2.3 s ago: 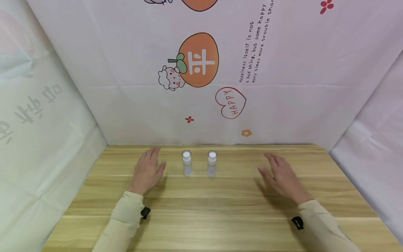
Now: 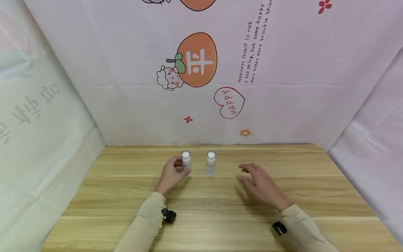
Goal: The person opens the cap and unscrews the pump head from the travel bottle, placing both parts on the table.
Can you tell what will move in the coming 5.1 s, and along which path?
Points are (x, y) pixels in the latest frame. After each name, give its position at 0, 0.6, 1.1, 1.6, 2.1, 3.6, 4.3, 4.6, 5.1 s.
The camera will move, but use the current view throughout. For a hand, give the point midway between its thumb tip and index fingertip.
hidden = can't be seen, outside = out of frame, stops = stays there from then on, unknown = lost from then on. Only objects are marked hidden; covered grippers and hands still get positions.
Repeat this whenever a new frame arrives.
clear travel bottle: (186, 167) (188, 167) (191, 166) (196, 169) (202, 171) (208, 174) stops
clear plastic cap: (186, 155) (187, 155) (197, 158) (208, 162) (218, 167) (223, 174) (224, 172) stops
white pump head: (186, 159) (187, 158) (195, 161) (205, 163) (214, 167) (220, 174) (220, 173) stops
left hand: (192, 165) (193, 164) (198, 166) (205, 169) (212, 172) (216, 176) stops
right hand: (242, 172) (240, 173) (236, 174) (232, 173) (228, 173) (223, 175) (224, 174) stops

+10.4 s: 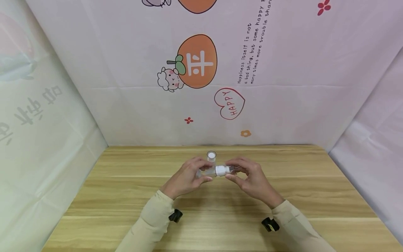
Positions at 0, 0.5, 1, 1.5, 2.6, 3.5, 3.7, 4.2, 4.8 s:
clear travel bottle: (208, 172) (205, 173) (203, 173) (203, 174) (204, 177) stops
clear plastic cap: (230, 169) (233, 169) (237, 168) (245, 167) (263, 167) (272, 168) stops
white pump head: (222, 170) (219, 170) (215, 169) (216, 170) (216, 174) stops
left hand: (217, 173) (214, 173) (211, 174) (211, 176) (212, 179) stops
right hand: (229, 171) (233, 170) (238, 169) (245, 166) (263, 166) (272, 168) stops

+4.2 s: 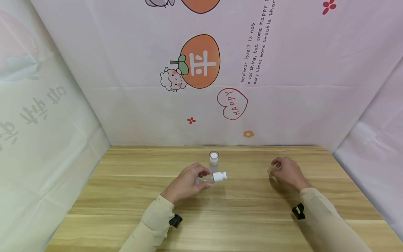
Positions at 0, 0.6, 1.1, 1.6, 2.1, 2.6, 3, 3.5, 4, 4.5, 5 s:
right hand: (275, 168) (274, 169) (274, 168) (274, 163) (272, 162) (265, 164) (259, 167) (250, 170) (245, 173) (239, 174) (232, 175)

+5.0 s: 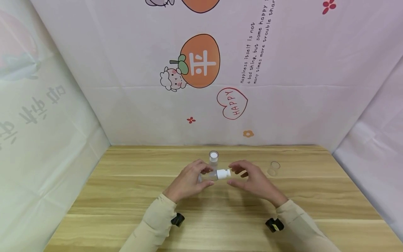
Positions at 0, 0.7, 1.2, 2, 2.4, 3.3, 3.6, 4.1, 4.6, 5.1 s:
right hand: (232, 175) (228, 175) (225, 177) (224, 176) (225, 177) (225, 179) (225, 175) (225, 175) (225, 177) (226, 178)

